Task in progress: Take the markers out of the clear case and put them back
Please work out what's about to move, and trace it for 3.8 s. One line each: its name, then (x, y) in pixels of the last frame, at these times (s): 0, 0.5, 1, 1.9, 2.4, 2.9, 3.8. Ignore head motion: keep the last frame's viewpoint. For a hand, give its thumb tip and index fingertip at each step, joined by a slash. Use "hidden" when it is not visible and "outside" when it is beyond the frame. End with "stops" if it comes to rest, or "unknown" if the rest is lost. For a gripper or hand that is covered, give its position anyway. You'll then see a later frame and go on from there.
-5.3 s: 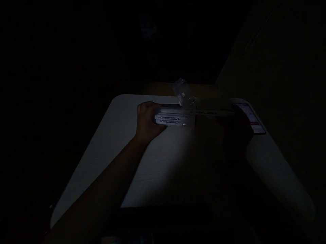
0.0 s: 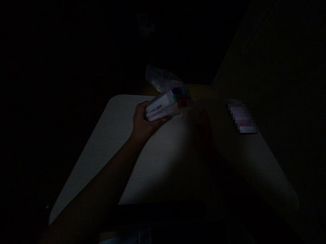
clear plastic marker case: (167, 105) (172, 107) (172, 111) (171, 106) (172, 107) (172, 107) (175, 108)
left hand: (166, 120)/(151, 103) (169, 124)/(161, 108) (171, 132)/(168, 117) stops
right hand: (192, 122)/(196, 107) (191, 118)/(193, 111) (198, 63)/(180, 81) (163, 119)/(161, 89) (168, 104)/(160, 85) (167, 109)/(160, 86) (193, 123)/(195, 114)

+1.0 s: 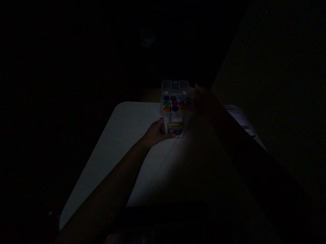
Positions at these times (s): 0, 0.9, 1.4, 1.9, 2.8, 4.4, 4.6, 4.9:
left hand: (175, 136)/(172, 123) (175, 136)/(174, 122) (174, 134)/(172, 123) (176, 136)/(173, 122) (175, 136)/(172, 122) (151, 122)/(150, 116) (164, 129)/(158, 111) (170, 138)/(166, 119)
right hand: (199, 77)/(183, 91) (171, 125)/(171, 100) (175, 113)/(168, 96) (175, 117)/(169, 97) (195, 128)/(196, 119) (195, 127)/(197, 119) (195, 127)/(196, 119) (203, 114)/(205, 94)

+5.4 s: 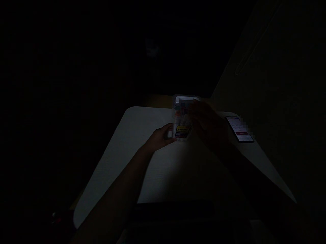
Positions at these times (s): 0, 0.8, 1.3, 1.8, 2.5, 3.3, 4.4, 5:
clear plastic marker case: (184, 119) (184, 119) (184, 120) (184, 121) (182, 121) (175, 129) stops
white marker with orange-red end: hidden hidden hidden hidden hidden hidden (184, 130) (212, 135)
left hand: (177, 140)/(175, 125) (176, 140)/(174, 126) (176, 141)/(176, 127) (176, 141)/(176, 127) (173, 138)/(172, 122) (159, 121)/(159, 119) stops
right hand: (192, 119)/(182, 115) (192, 118)/(190, 98) unknown

